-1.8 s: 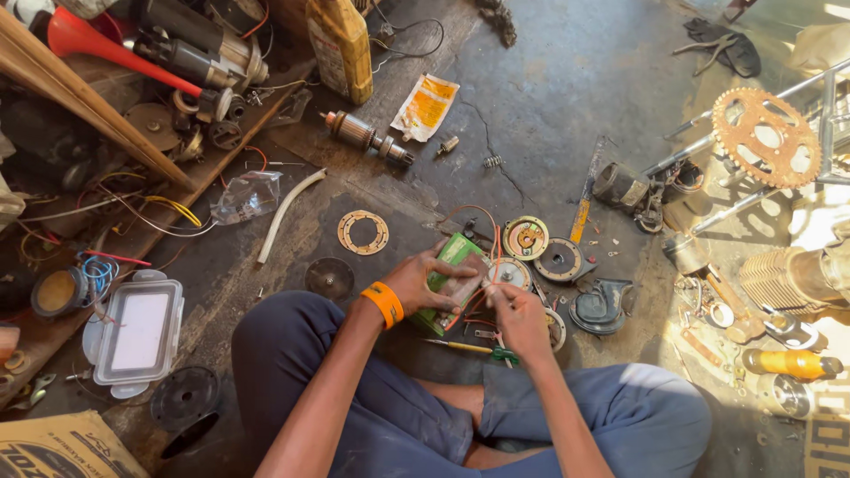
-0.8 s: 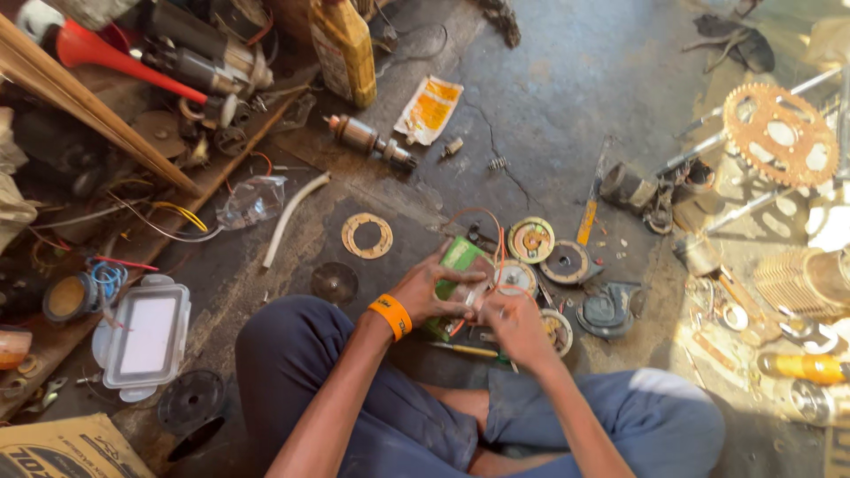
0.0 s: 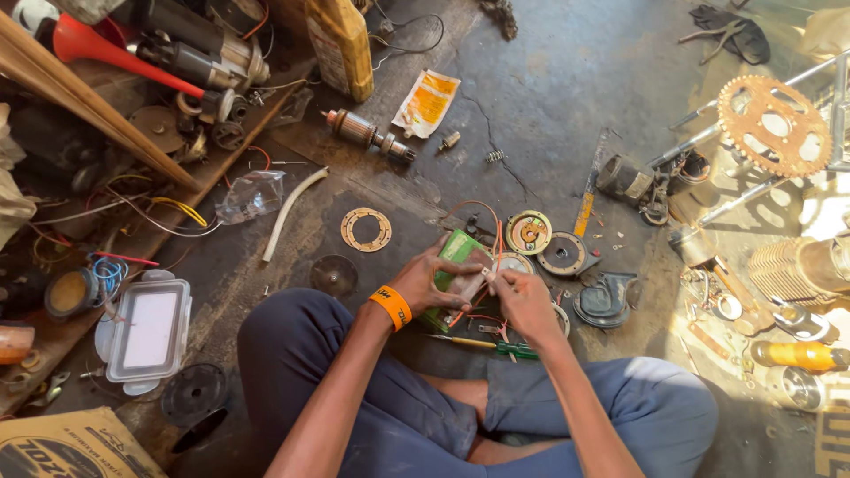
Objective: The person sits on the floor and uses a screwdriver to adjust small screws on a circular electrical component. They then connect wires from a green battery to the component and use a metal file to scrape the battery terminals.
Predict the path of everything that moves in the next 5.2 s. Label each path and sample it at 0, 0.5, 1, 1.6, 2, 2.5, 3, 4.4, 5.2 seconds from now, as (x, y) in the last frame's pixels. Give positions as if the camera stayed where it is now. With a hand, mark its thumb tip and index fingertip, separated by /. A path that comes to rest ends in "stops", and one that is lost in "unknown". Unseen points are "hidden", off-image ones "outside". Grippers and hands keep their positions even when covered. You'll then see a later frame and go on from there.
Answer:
small flat metal strip: (486, 279) (475, 290) (471, 297) (500, 277) (492, 296) (498, 301) (499, 299) (484, 297) (492, 290)
right hand: (489, 290)/(484, 306) (477, 296)/(477, 315) (482, 293)/(478, 307) (506, 285)/(503, 295) (491, 301)/(486, 299) (496, 309)/(490, 291) (499, 306)/(494, 289) (501, 293)/(492, 294) (500, 301)/(497, 288)

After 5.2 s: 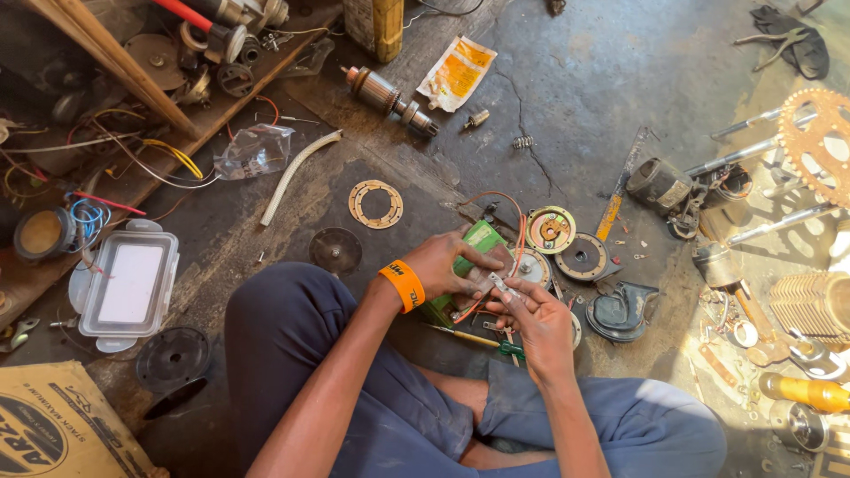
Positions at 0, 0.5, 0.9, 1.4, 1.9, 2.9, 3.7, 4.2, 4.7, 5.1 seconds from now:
small flat metal strip: (499, 284) (500, 282) (493, 274) (495, 270) (490, 279) (481, 286) (488, 273) (494, 282) stops
right hand: (507, 297)/(504, 282) (516, 291)/(508, 292) (507, 284)/(508, 289) (506, 282)/(506, 285) (497, 282)/(501, 287) (501, 291)/(502, 297) (500, 284)/(506, 289) (509, 290)/(509, 285) (508, 295)/(504, 285) (499, 296)/(489, 301)

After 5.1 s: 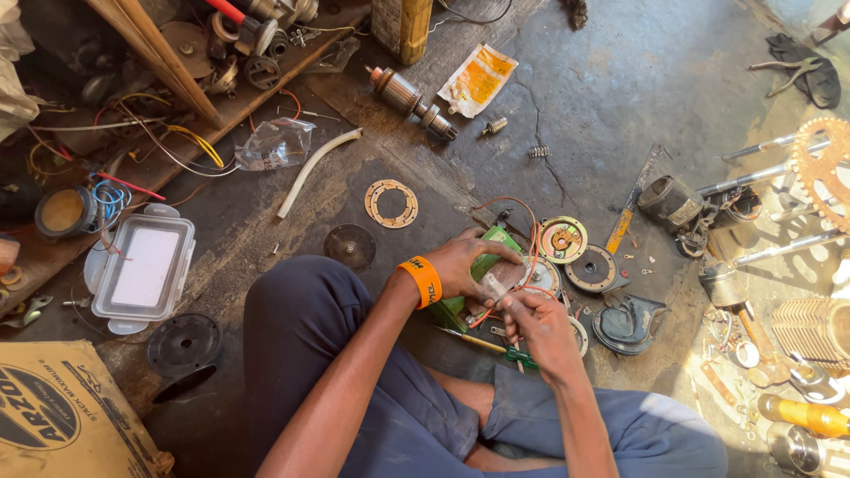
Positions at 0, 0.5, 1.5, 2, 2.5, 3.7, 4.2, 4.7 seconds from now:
small flat metal strip: (495, 287) (489, 288) (488, 290) (498, 291) (508, 275) (499, 293) (500, 292) (512, 289)
right hand: (506, 301)/(495, 306) (506, 299)/(500, 310) (503, 299)/(494, 307) (509, 293)/(499, 302) (506, 293)/(499, 300) (517, 310)/(517, 294) (512, 303)/(507, 296) (513, 296)/(505, 312)

